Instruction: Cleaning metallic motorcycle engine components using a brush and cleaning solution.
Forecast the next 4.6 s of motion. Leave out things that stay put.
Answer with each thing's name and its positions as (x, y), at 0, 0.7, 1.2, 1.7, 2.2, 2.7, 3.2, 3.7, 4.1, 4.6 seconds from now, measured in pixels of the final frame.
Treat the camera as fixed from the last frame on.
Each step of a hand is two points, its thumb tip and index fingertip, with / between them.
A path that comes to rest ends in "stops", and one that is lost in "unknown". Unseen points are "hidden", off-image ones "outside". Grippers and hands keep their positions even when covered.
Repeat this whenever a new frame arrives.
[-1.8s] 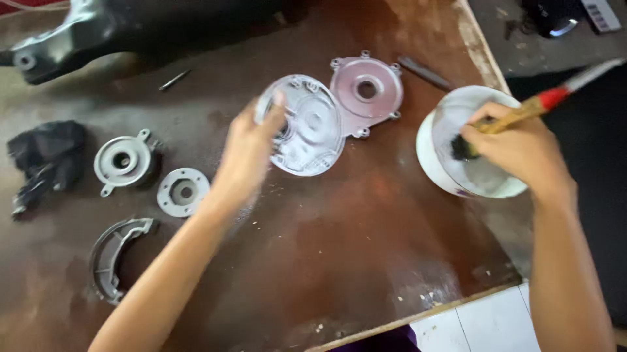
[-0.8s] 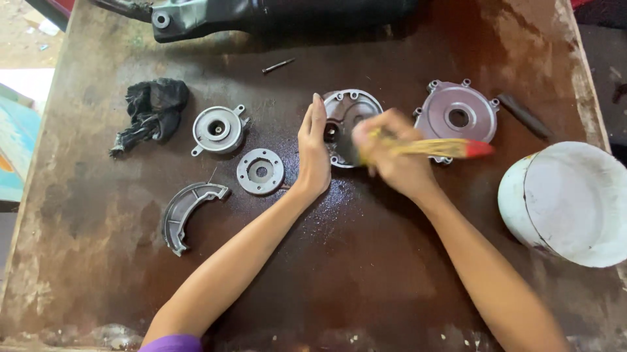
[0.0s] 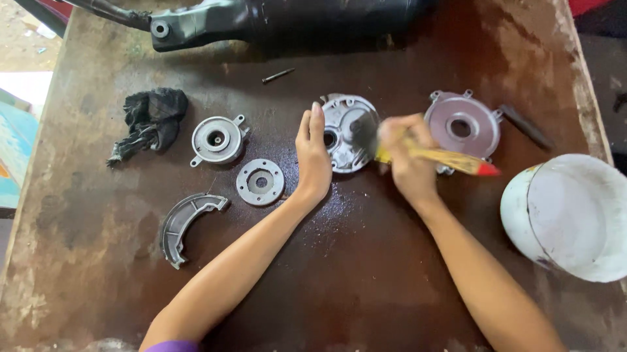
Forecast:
silver oval gearbox cover: (346, 134) (339, 126) (334, 128) (337, 134) (347, 139) (351, 148) (351, 137) (350, 140) (352, 139) (347, 138)
yellow paintbrush with red tip: (423, 154) (396, 181) (398, 182) (397, 179) (397, 167) (401, 164) (411, 157) (416, 159) (396, 180) (397, 173)
left hand: (316, 111)/(333, 120) (298, 102)/(317, 118) (298, 108)/(317, 115) (306, 106)/(321, 118) (320, 113)/(336, 114) (332, 117)/(328, 109) (326, 113)/(326, 105) (326, 113)/(339, 114) (326, 113)/(341, 119) (319, 112)/(335, 118)
right hand: (386, 131)/(385, 130) (352, 164)/(355, 160) (353, 167)/(357, 164) (354, 159)/(359, 156) (357, 142)/(363, 132) (368, 133)/(376, 122) (381, 125)/(384, 118) (390, 124)/(390, 119) (351, 158)/(354, 150) (356, 148)/(360, 140)

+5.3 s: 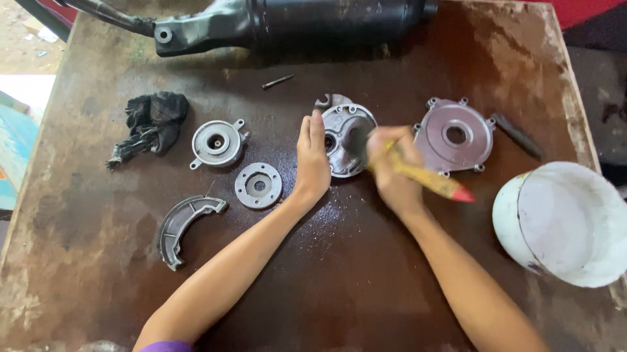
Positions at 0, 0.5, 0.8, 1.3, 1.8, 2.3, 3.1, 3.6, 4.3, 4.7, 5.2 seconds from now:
yellow paintbrush with red tip: (407, 168) (413, 162) (404, 176) (415, 167) (407, 169) (404, 172) (405, 164) (387, 178) (393, 172) (393, 177) (386, 187)
left hand: (315, 115)/(325, 134) (305, 114)/(318, 132) (305, 115)/(320, 130) (306, 116)/(320, 132) (298, 116)/(319, 126) (303, 117)/(322, 128) (305, 117)/(320, 132) (313, 118)/(328, 130) (327, 122)/(339, 126) (324, 122)/(337, 127) (321, 119)/(334, 128)
right hand: (374, 141)/(374, 142) (385, 132)/(384, 131) (373, 146)/(377, 144) (385, 138)/(388, 132) (376, 140)/(377, 135) (366, 149)/(368, 147) (366, 142)/(367, 138) (341, 165)/(340, 150) (361, 144)/(361, 131) (349, 158)/(346, 144) (345, 167)/(342, 159)

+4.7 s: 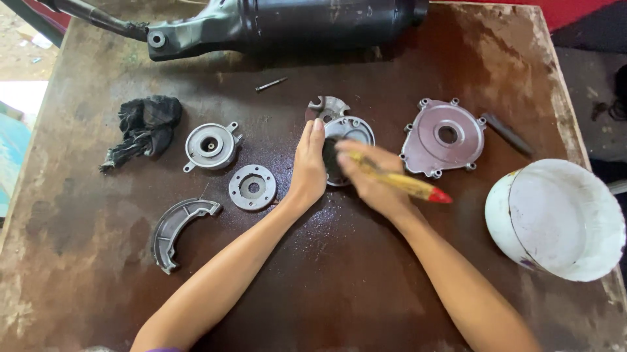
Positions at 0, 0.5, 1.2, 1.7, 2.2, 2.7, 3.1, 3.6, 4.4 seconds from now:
silver oval gearbox cover: (345, 149) (342, 147) (338, 147) (337, 146) (337, 144) (337, 147) (337, 145) (337, 144) (329, 134)
yellow paintbrush with red tip: (387, 177) (381, 188) (402, 169) (399, 165) (387, 180) (387, 185) (405, 168) (404, 164) (397, 172)
left hand: (319, 124)/(331, 129) (315, 121)/(328, 130) (306, 124)/(320, 121) (307, 123)/(321, 134) (307, 122)/(321, 134) (308, 122)/(320, 137) (305, 121)/(319, 136) (305, 124)/(318, 140) (288, 120)/(304, 117)
right hand: (343, 158)/(341, 145) (339, 168)/(337, 160) (368, 142)/(371, 132) (364, 141)/(363, 138) (345, 162)/(345, 151) (343, 164)/(346, 155) (377, 137)/(379, 131) (375, 139)/(375, 135) (364, 145)/(364, 141)

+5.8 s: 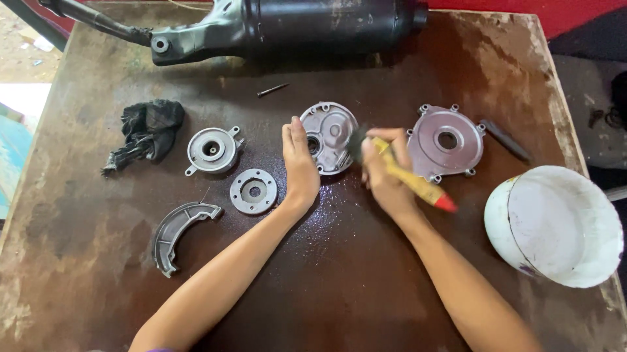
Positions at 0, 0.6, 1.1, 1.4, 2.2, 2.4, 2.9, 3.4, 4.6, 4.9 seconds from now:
yellow paintbrush with red tip: (399, 172) (395, 176) (405, 170) (404, 170) (407, 170) (388, 182) (390, 181) (396, 178) (396, 170) (400, 164)
right hand: (366, 146)/(370, 140) (357, 154)/(362, 147) (372, 143)/(373, 138) (370, 142)/(373, 136) (372, 144)/(380, 140) (347, 167)/(359, 160) (345, 171)/(354, 165) (361, 156)/(372, 158) (354, 158)/(361, 155) (366, 149)/(368, 152)

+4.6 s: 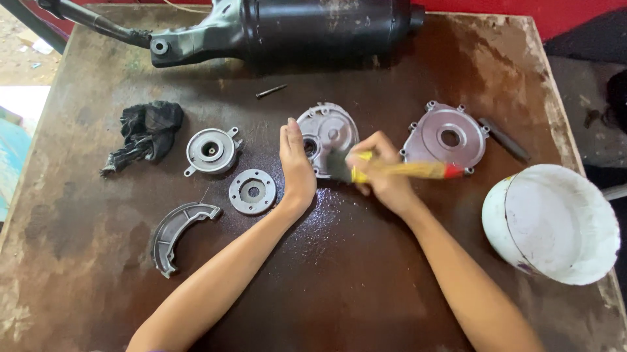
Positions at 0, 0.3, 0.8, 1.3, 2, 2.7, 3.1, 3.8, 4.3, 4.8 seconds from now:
yellow paintbrush with red tip: (392, 169) (396, 163) (391, 170) (398, 167) (407, 156) (386, 163) (404, 151) (388, 160) (396, 163) (404, 157)
left hand: (292, 125)/(309, 136) (290, 125)/(308, 135) (292, 124)/(309, 133) (291, 123)/(305, 139) (283, 122)/(304, 126) (283, 120)/(303, 132) (281, 125)/(298, 122) (279, 124)/(291, 118) (283, 124)/(303, 132) (282, 123)/(301, 126)
right hand: (350, 158)/(357, 155) (362, 149)/(364, 152) (348, 163)/(354, 160) (357, 151)/(366, 147) (373, 129)/(377, 130) (347, 153)/(353, 151) (374, 127)/(378, 127) (349, 149)/(355, 146) (356, 142)/(363, 142) (372, 130)/(376, 129)

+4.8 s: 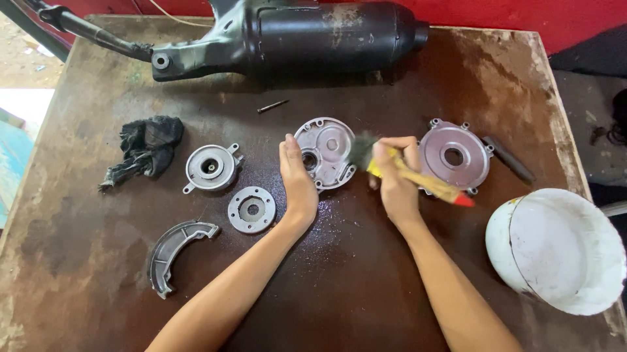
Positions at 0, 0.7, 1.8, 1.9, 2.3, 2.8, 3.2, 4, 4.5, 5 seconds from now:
silver oval gearbox cover: (324, 154) (324, 152) (328, 155) (334, 160) (339, 166) (335, 163) (330, 155) (329, 153) stops
yellow paintbrush with red tip: (409, 176) (392, 177) (399, 177) (408, 174) (382, 190) (392, 187) (412, 178) (410, 172) (406, 171) (388, 182)
left hand: (287, 140)/(306, 141) (285, 139)/(306, 142) (291, 137)/(310, 148) (297, 139)/(315, 148) (311, 142)/(327, 146) (308, 140)/(322, 154) (294, 138)/(303, 133) (291, 136)/(310, 147) (288, 139)/(291, 133) (290, 136)/(312, 141)
right hand: (378, 148)/(382, 147) (354, 166)/(357, 165) (362, 158)/(364, 158) (384, 145)/(387, 143) (339, 171)/(342, 161) (349, 171)/(353, 168) (383, 150)/(383, 153) (382, 144)/(383, 144) (371, 148)/(372, 149) (350, 164)/(351, 163)

